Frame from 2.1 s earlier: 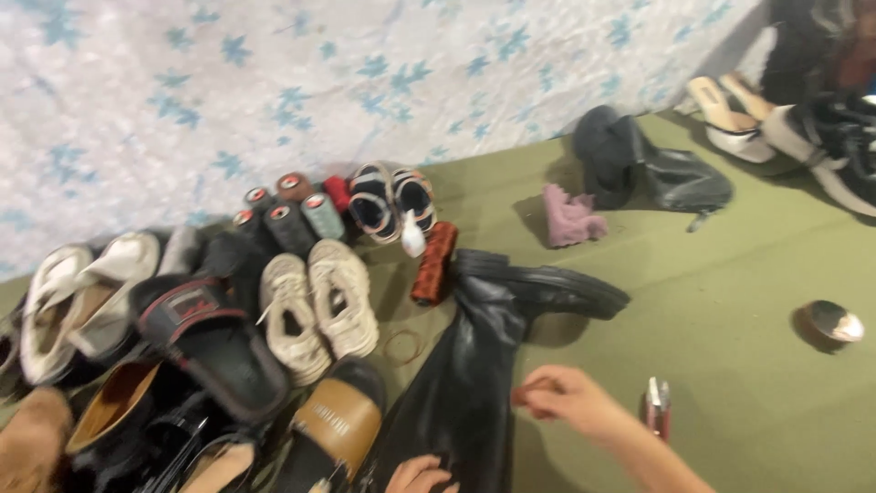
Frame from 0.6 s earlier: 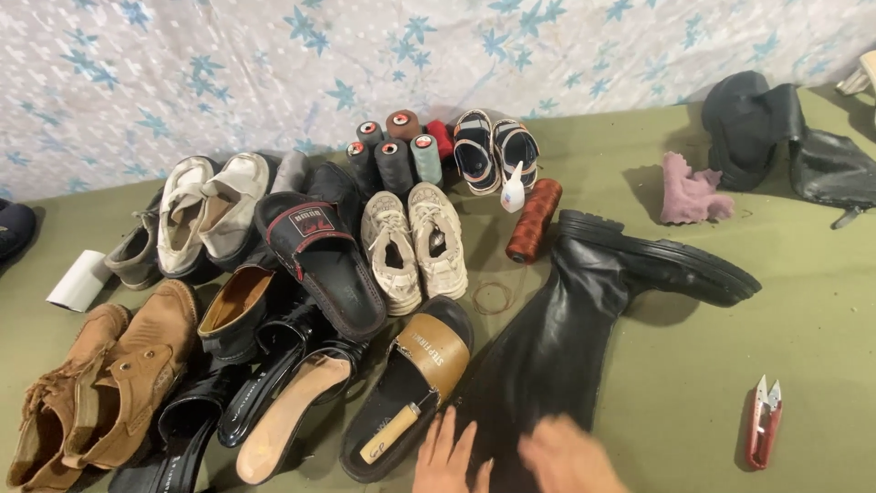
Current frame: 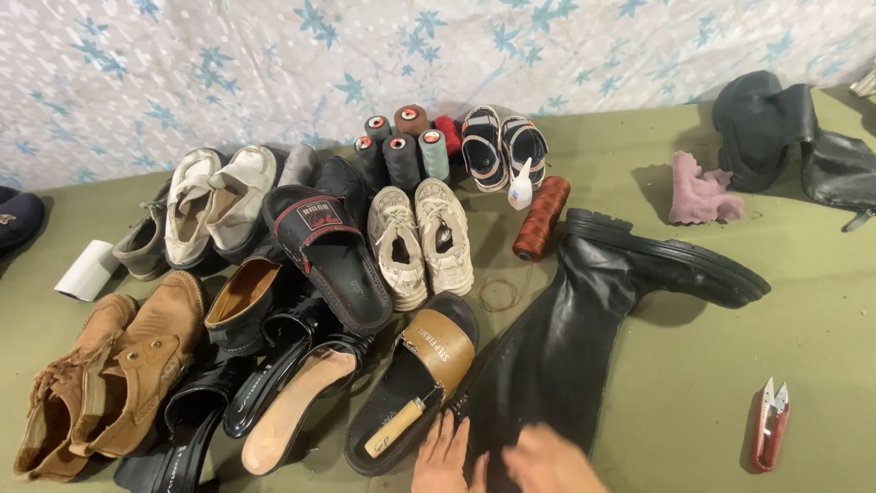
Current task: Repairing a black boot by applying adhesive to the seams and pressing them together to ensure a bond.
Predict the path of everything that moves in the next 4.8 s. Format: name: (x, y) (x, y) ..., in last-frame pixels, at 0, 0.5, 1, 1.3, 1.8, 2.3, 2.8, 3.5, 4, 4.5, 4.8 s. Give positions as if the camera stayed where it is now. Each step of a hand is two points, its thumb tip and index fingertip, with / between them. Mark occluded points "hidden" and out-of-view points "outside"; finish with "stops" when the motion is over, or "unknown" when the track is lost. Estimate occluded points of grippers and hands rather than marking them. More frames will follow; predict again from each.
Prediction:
small red-orange sponge: hidden hidden hidden (522, 429) (553, 485) (573, 490) (578, 434) (565, 353) (559, 315) hidden hidden
left hand: (485, 458)/(465, 422) (481, 458)/(467, 421) (483, 456)/(467, 421) (487, 460)/(469, 422) (505, 463)/(492, 420) (547, 415)/(553, 382) (550, 418)/(537, 373) (549, 421)/(534, 376) (527, 412)/(517, 371) (489, 399)/(496, 360) (497, 399)/(492, 360)
right hand: (517, 469)/(516, 463) (513, 418)/(512, 414) (542, 412)/(537, 408) (524, 435)/(519, 435) outside/(556, 489) outside/(565, 486) (583, 442)/(571, 424) (571, 377)/(558, 322) (568, 326)/(557, 303) (528, 397)/(510, 364) (509, 455)/(501, 436)

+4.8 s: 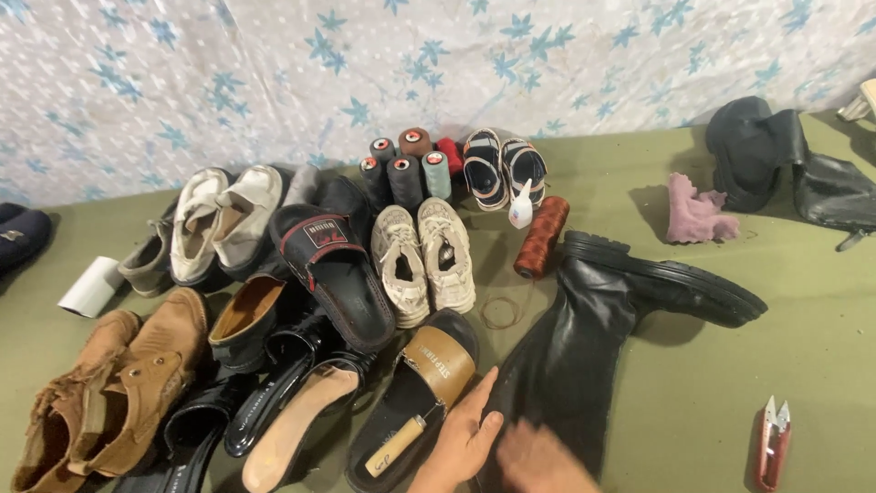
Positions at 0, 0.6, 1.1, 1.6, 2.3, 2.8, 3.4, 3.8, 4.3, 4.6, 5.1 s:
small red-orange sponge: hidden hidden hidden hidden (514, 412) (576, 360) (578, 383) (577, 413) (604, 386) outside (568, 368)
left hand: (498, 414)/(493, 375) (453, 385)/(481, 356) (450, 381)/(482, 355) (452, 380)/(486, 357) (456, 384)/(490, 363) (467, 386)/(498, 371) (557, 403)/(554, 369) (582, 376)/(583, 344) (581, 380)/(579, 345) (565, 367)/(571, 343) (505, 411)/(514, 382)
right hand: (509, 472)/(501, 452) (497, 479)/(486, 449) (505, 430)/(497, 409) (553, 377)/(542, 353) (521, 427)/(514, 387) (578, 372)/(571, 343) (579, 386)/(574, 365) (590, 436)/(571, 410) (615, 407)/(601, 383) outside (581, 383)/(567, 363)

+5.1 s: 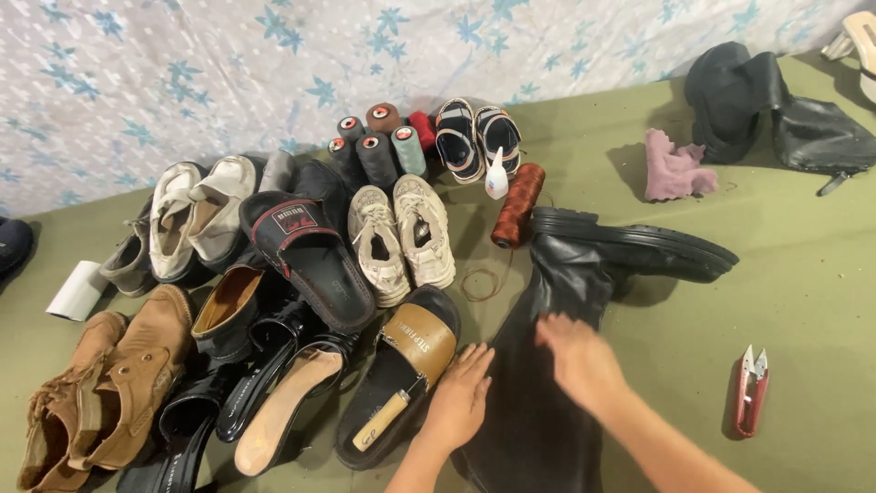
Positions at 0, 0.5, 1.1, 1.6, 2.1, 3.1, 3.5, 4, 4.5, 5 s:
small red-orange sponge: (543, 336) hidden hidden hidden hidden (504, 392) (521, 403) (543, 417) (571, 373) (597, 332)
left hand: (484, 383)/(491, 354) (476, 379)/(473, 344) (476, 381)/(481, 357) (473, 383)/(492, 380) (480, 388)/(494, 379) (471, 377)/(489, 366) (479, 382)/(490, 366) (498, 376)/(495, 360) (576, 339)/(570, 301) (575, 327)/(562, 279)
right hand: (556, 349)/(542, 331) (542, 334)/(526, 325) (527, 358)/(510, 338) unknown

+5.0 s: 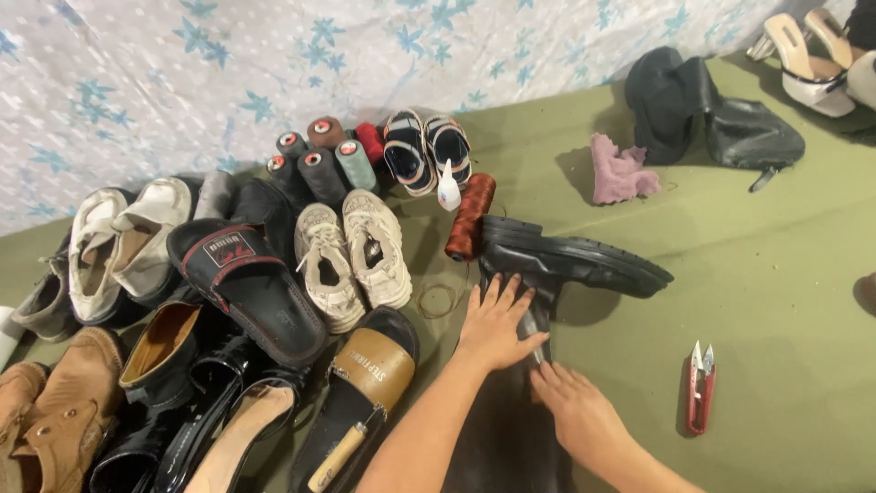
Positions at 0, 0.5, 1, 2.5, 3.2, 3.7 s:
small red-orange sponge: (564, 345) (585, 305) (563, 262) hidden (545, 370) hidden
left hand: (543, 340)/(528, 291) (547, 353)/(546, 314) (550, 356)/(540, 314) (527, 330)/(526, 303) (533, 334)/(537, 309) (529, 332)/(532, 307)
right hand: (557, 411)/(536, 378) (591, 315)/(576, 298) (575, 266)/(563, 250) (553, 338)/(540, 313) (565, 391)/(545, 377) unknown

